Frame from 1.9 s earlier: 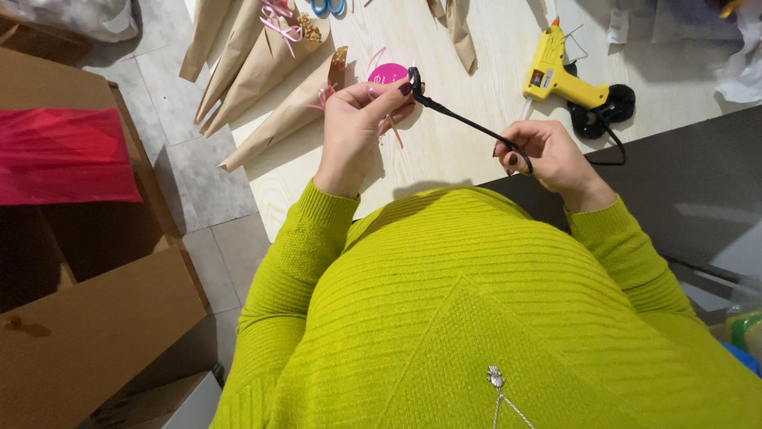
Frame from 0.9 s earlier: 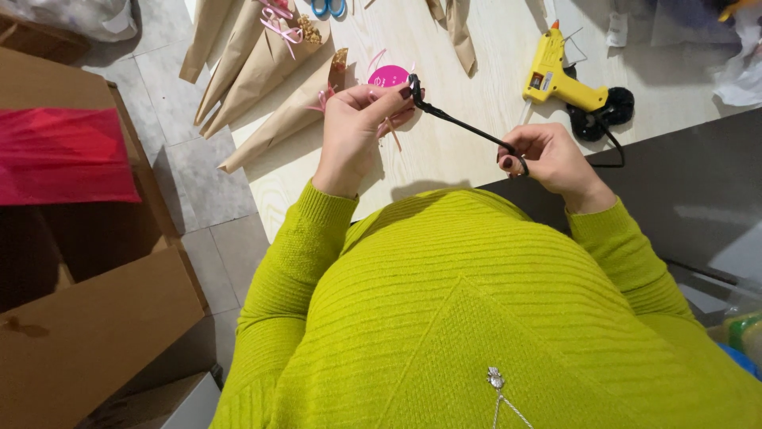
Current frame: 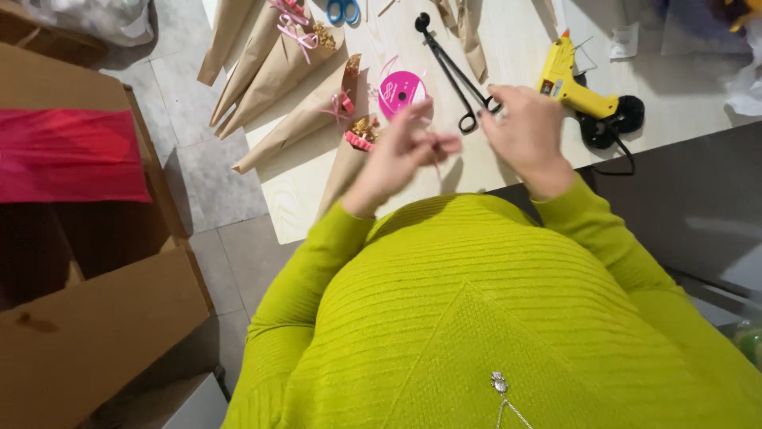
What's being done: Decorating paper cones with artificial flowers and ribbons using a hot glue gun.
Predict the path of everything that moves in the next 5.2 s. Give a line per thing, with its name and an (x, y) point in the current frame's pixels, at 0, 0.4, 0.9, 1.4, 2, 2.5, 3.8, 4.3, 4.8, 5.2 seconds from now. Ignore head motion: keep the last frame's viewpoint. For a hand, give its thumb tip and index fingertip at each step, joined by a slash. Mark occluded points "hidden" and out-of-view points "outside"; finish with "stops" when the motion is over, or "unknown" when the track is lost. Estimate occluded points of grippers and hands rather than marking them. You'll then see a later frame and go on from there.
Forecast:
kraft paper cone with pink flower: (349, 164) (349, 164) (350, 166) (384, 142) (459, 74) (493, 88) (498, 104) (496, 107) (429, 73) (326, 78)
yellow hot glue gun: (564, 79) (564, 79) (564, 79) (564, 79) (598, 83) (719, 95) (594, 134) (588, 143) (605, 98) (584, 96)
left hand: (431, 139)/(433, 101) (435, 174)/(416, 120) (351, 195)/(329, 175) (409, 165)/(381, 121) (481, 117)/(465, 71) (516, 136)/(499, 80) (518, 153)/(511, 99) (514, 158)/(512, 108) (451, 123)/(435, 76) (372, 102)/(325, 60)
right hand: (478, 116)/(488, 93) (451, 150)/(447, 145) (429, 136)/(431, 129) (415, 179)/(404, 117) (602, 119)/(619, 76) (692, 137)/(645, 105) (564, 165)/(573, 130) (565, 165)/(580, 124) (581, 140)/(606, 92) (587, 131)/(602, 92)

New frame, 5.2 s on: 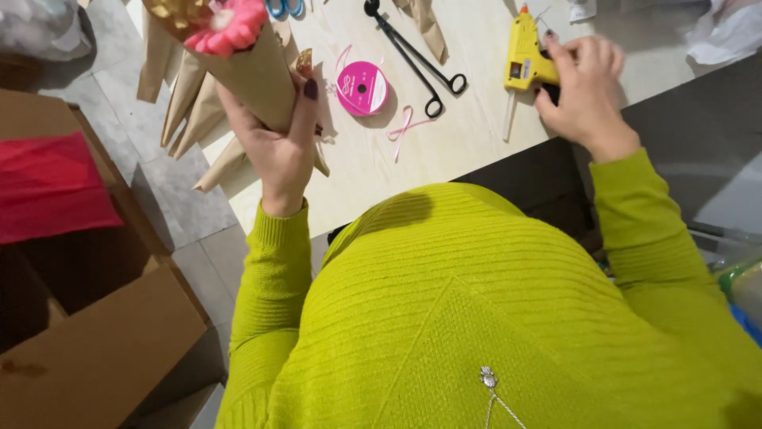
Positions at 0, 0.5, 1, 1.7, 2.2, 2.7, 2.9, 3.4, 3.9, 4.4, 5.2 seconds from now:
pink ribbon bow: (402, 129) (380, 137) (370, 141) (244, 156) (246, 150) (262, 144) (262, 146) (303, 127) (308, 139) (322, 126) (339, 114)
kraft paper cone with pink flower: (252, 74) (276, 117) (280, 112) (331, 123) (338, 123) (337, 126) (339, 126) (345, 126) (351, 130) (357, 124) (365, 123)
left hand: (310, 92)/(245, 55) (324, 126)/(281, 89) (325, 124)/(281, 88) (367, 134)/(344, 105) (372, 136)/(338, 97) (370, 135)/(334, 92) (371, 137)/(327, 86) (379, 141)/(347, 96) (389, 142)/(367, 108) (395, 152)/(369, 107) (341, 132)/(335, 126)
right hand: (544, 88)/(553, 44) (402, 126)/(395, 121) (396, 129)/(397, 117) (328, 107)/(336, 92) (352, 95)/(358, 87) (367, 110)/(337, 110) (365, 106)/(336, 110) (381, 105)/(365, 90) (354, 125)/(345, 73) (362, 159)/(339, 82) (363, 145)/(352, 69)

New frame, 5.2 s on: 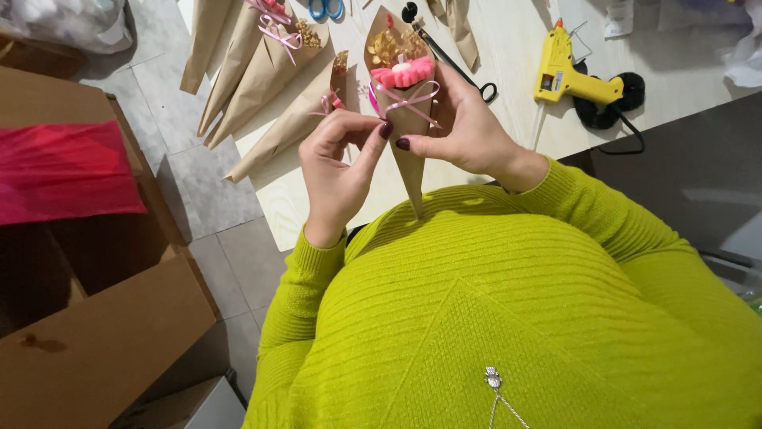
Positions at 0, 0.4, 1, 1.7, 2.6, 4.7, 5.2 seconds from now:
pink ribbon bow: (405, 104) (394, 112) (389, 115) (390, 120) (389, 118) (325, 150) (360, 155)
kraft paper cone with pink flower: (407, 123) (402, 126) (398, 133) (399, 136) (401, 137) (321, 158) (313, 162)
left hand: (385, 129)/(380, 124) (392, 121)/(362, 64) (377, 117)/(370, 68) (404, 154)/(366, 69) (408, 153)/(368, 71) (323, 181)/(309, 141) (318, 185)/(295, 153)
right hand: (404, 143)/(400, 70) (400, 150)/(393, 75) (429, 111)/(431, 95) (420, 125)/(429, 117) (410, 122)/(435, 82) unknown

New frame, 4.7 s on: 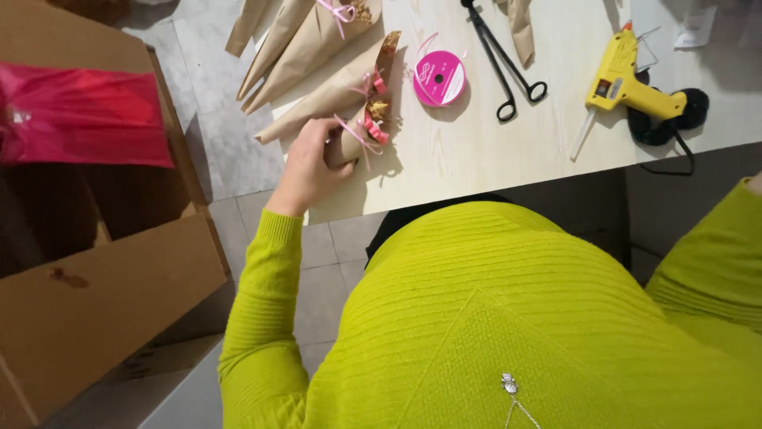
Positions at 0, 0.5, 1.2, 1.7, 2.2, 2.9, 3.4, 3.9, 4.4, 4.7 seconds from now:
left hand: (348, 166)/(340, 125) (343, 171)/(325, 135) (349, 148)/(357, 139) (441, 168)/(449, 165) (479, 203)/(470, 207) (693, 188)/(679, 191) outside outside (760, 159)/(761, 150) (761, 164)/outside

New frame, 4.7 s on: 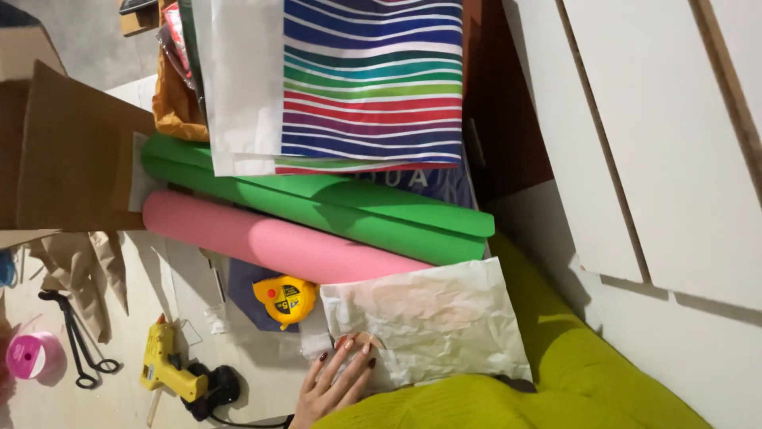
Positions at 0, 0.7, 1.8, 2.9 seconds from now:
yellow hot glue gun: (162, 361) (162, 361) (147, 339) (167, 325)
left hand: (359, 380)/(366, 365) (300, 412)/(301, 409) (139, 406)/(125, 385) (171, 388)/(157, 369)
right hand: (559, 264)/(551, 258) (562, 357)/(557, 356) (215, 287)/(220, 278) (186, 388)/(185, 370)

